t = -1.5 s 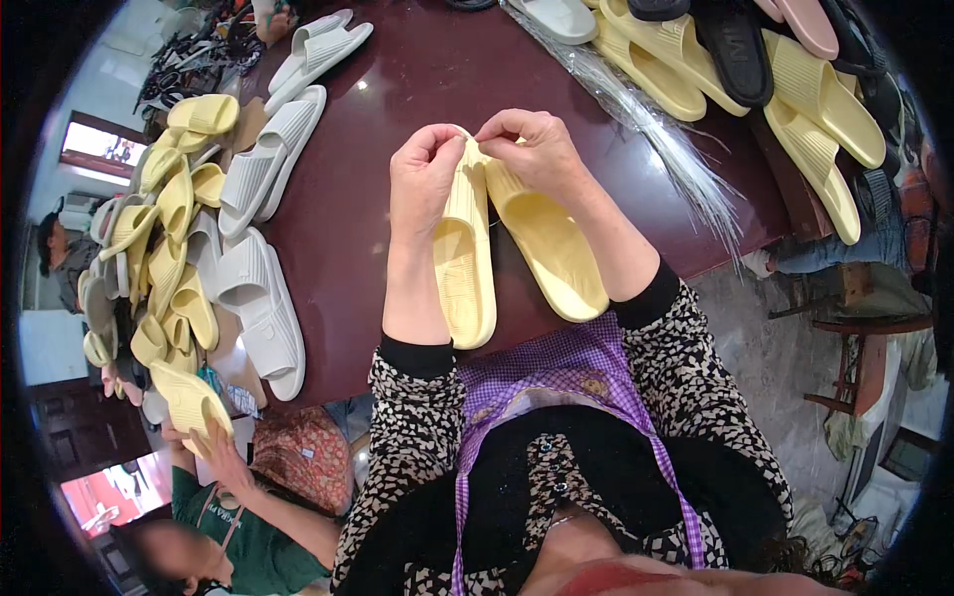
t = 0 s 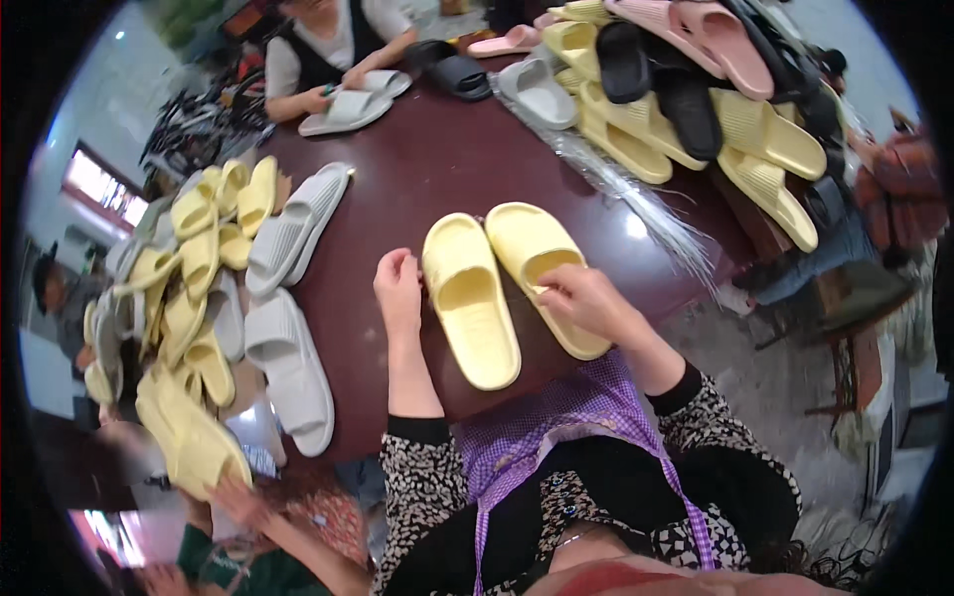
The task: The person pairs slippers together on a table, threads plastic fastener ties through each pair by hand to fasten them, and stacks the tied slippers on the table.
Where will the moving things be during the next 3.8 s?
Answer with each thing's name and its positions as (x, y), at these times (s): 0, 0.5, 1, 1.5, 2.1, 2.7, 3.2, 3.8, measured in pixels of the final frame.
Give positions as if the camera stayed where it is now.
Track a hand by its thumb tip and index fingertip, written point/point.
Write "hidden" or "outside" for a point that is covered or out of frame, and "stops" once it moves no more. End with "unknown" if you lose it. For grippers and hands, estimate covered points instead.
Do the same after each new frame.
pair of yellow slippers: (513, 283) (512, 284) (572, 254) outside outside stops
left hand: (409, 254)/(410, 250) (422, 259)/(427, 257) (422, 258)/(428, 258) (417, 265)/(422, 265) (424, 264)/(428, 264) (441, 257)/(448, 262) (440, 276)/(438, 273) (442, 317)/(435, 308)
right hand: (546, 288)/(548, 273) (509, 278)/(527, 273) (596, 269)/(603, 266) outside (772, 65)/(782, 49) (749, 65)/(751, 46) (473, 261)/(458, 251) (492, 239)/(483, 234)

